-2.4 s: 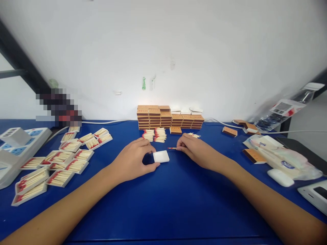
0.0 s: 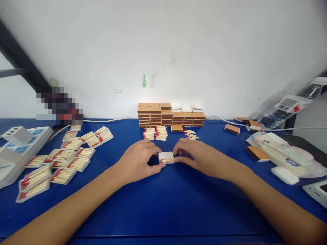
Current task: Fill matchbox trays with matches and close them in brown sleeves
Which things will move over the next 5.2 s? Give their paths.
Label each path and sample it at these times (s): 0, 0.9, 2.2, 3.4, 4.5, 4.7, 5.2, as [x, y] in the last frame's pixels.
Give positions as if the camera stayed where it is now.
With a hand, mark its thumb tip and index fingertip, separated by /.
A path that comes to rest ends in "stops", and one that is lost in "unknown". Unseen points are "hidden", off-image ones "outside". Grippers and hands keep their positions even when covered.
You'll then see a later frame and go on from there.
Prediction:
small bunch of red-tipped matches: hidden hidden [192, 136] [189, 134] [167, 159] hidden hidden
right hand: [175, 157]/[175, 158] [180, 144]/[180, 146] [171, 153]/[172, 155] [190, 137]/[196, 138] [176, 156]/[180, 155] [175, 158]/[181, 162] [171, 162]/[172, 162]

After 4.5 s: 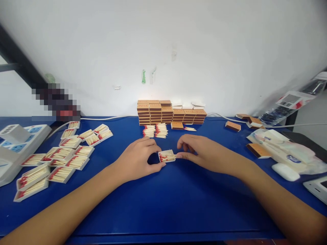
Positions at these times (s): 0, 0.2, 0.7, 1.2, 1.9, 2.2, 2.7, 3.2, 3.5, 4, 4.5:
small bunch of red-tipped matches: [190, 129] [190, 129] [190, 129] [190, 129] [189, 129] [189, 129] [189, 132] [188, 134] [174, 143] [167, 154] hidden
right hand: [176, 154]/[180, 153] [176, 155]/[182, 159] [171, 159]/[172, 160] [169, 160]/[171, 161] [179, 141]/[180, 142] [191, 130]/[192, 130] [190, 131]/[194, 135] [190, 132]/[193, 137] [177, 142]/[180, 146] [172, 153]/[171, 156] [169, 157]/[174, 160]

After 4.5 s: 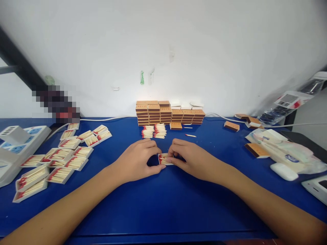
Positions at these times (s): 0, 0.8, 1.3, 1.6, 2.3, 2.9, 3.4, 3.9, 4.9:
red-tipped match: [191, 135] [191, 135] [188, 137] [166, 155] hidden hidden hidden hidden hidden
red-tipped match: [188, 127] [188, 127] [188, 127] [188, 127] [187, 127] [164, 152] hidden hidden hidden
right hand: [167, 157]/[172, 161] [166, 158]/[169, 161] [188, 135]/[191, 138] [168, 153]/[171, 156] [188, 128]/[189, 128] [167, 152]/[168, 155] [184, 107]/[182, 110] [175, 113]/[176, 114] [175, 132]/[175, 126]

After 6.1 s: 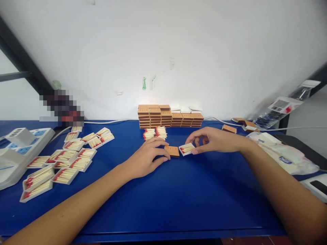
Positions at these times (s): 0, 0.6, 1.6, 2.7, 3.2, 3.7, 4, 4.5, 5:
white matchbox tray: [187, 149] [180, 148] [172, 133] hidden hidden hidden hidden hidden hidden
brown matchbox sleeve: [172, 151] [166, 150] [162, 138] [161, 138] [167, 111] stops
white matchbox tray: [185, 110] [185, 110] [185, 110] [185, 110] [185, 110] [185, 110] [183, 109] [181, 106] [156, 152]
left hand: [168, 158]/[170, 160] [167, 157]/[167, 147] [163, 147]/[160, 136] [159, 142]/[155, 126] [152, 141]/[153, 133] [143, 136]/[144, 136] [146, 140]/[147, 140] [148, 142]/[148, 141] [154, 158]/[150, 151]
right hand: [192, 153]/[187, 147] [183, 151]/[177, 144] [175, 137]/[172, 126] [163, 144]/[161, 134] [166, 116]/[166, 111] [167, 123]/[167, 125] [184, 113]/[184, 115] [182, 108]/[183, 110] [160, 142]/[160, 143]

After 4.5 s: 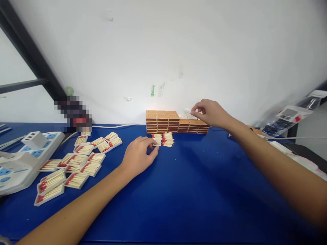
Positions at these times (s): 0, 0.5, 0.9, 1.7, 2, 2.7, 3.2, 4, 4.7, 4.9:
white matchbox tray: [189, 113] [164, 158] [165, 160] [170, 162] [171, 162] [174, 166] stops
small bunch of red-tipped matches: hidden hidden [168, 145] [177, 151] [177, 152] [177, 152] [177, 154] [177, 156] [179, 159] [180, 157]
left hand: [157, 148]/[156, 147] [162, 164]/[158, 157] [163, 166]/[158, 159] [168, 170]/[163, 161] [169, 169]/[165, 160] [171, 172]/[167, 162] stops
right hand: [190, 115]/[191, 116] [169, 149]/[169, 149] [170, 147]/[173, 148] [179, 149]/[183, 152] [181, 151]/[183, 155] [178, 153]/[180, 153] [178, 153]/[180, 155] [180, 155]/[182, 158] [181, 157]/[184, 161] [183, 155]/[186, 160]

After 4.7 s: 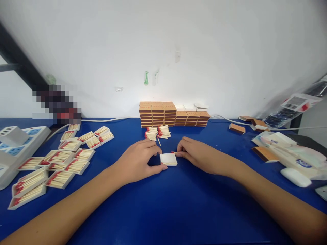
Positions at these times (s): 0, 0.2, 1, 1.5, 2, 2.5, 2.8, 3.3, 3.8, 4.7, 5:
white matchbox tray: [169, 159] [169, 160] [168, 160] [167, 160] [169, 160] [168, 161] [167, 161] [166, 161] [163, 156] [165, 158] [165, 158]
small bunch of red-tipped matches: [175, 153] [176, 152] [169, 160] [169, 161] [169, 163] hidden hidden hidden hidden hidden hidden
few red-tipped matches: hidden hidden hidden hidden [177, 152] [168, 161] hidden hidden hidden hidden hidden
small bunch of red-tipped matches: hidden hidden hidden hidden hidden hidden hidden [163, 138] [169, 146] [165, 157] [165, 158]
right hand: [177, 151]/[180, 156] [179, 149]/[182, 154] [175, 156]/[177, 159] [166, 163]/[168, 167] [180, 152]/[182, 152] [173, 156]/[175, 160] [162, 142]/[167, 143] [167, 139]/[168, 140] [174, 143]/[176, 148] [169, 155]/[170, 158] [168, 155]/[167, 159]

